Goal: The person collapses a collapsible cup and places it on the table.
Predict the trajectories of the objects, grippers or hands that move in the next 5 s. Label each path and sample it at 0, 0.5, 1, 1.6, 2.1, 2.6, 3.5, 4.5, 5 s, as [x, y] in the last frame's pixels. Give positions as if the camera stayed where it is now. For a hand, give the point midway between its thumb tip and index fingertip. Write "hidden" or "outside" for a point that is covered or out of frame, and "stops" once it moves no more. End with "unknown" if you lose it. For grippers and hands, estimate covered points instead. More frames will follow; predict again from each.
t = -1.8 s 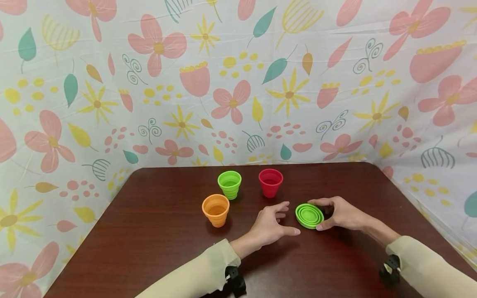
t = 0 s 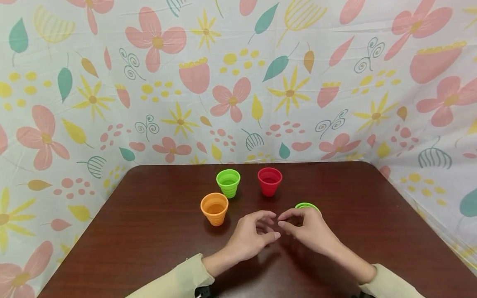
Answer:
orange collapsible cup: [215, 209] [215, 209] [215, 209] [215, 209] [215, 209] [214, 208] [218, 210] [219, 211] [225, 211]
left hand: [286, 225] [280, 217] [264, 207] [242, 201] [221, 197] [216, 204] [221, 207] [222, 207] [227, 207]
right hand: [286, 223] [280, 217] [266, 213] [252, 209] [239, 206] [230, 206] [231, 207] [232, 207] [238, 207]

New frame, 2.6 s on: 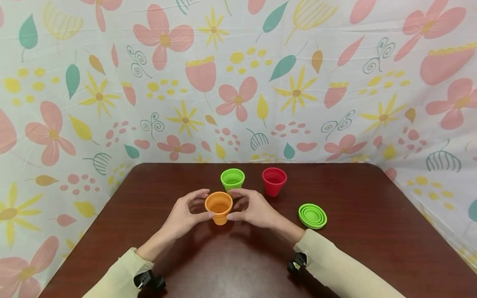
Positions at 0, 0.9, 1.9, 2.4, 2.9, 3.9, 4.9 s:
orange collapsible cup: [219, 208] [223, 209] [224, 210] [230, 211] [238, 215] [249, 220] [255, 227]
left hand: [220, 203] [226, 207] [226, 207] [232, 207] [240, 208] [250, 211] [256, 214]
right hand: [234, 205] [236, 207] [237, 207] [243, 207] [252, 210] [262, 214] [270, 215]

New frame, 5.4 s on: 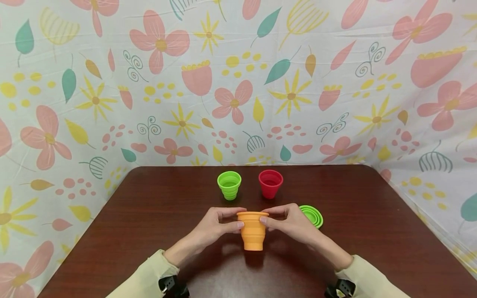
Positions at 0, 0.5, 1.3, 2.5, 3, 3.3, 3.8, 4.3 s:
orange collapsible cup: [253, 229] [255, 230] [257, 226] [256, 229] [254, 223] [254, 222] [254, 220] [257, 218]

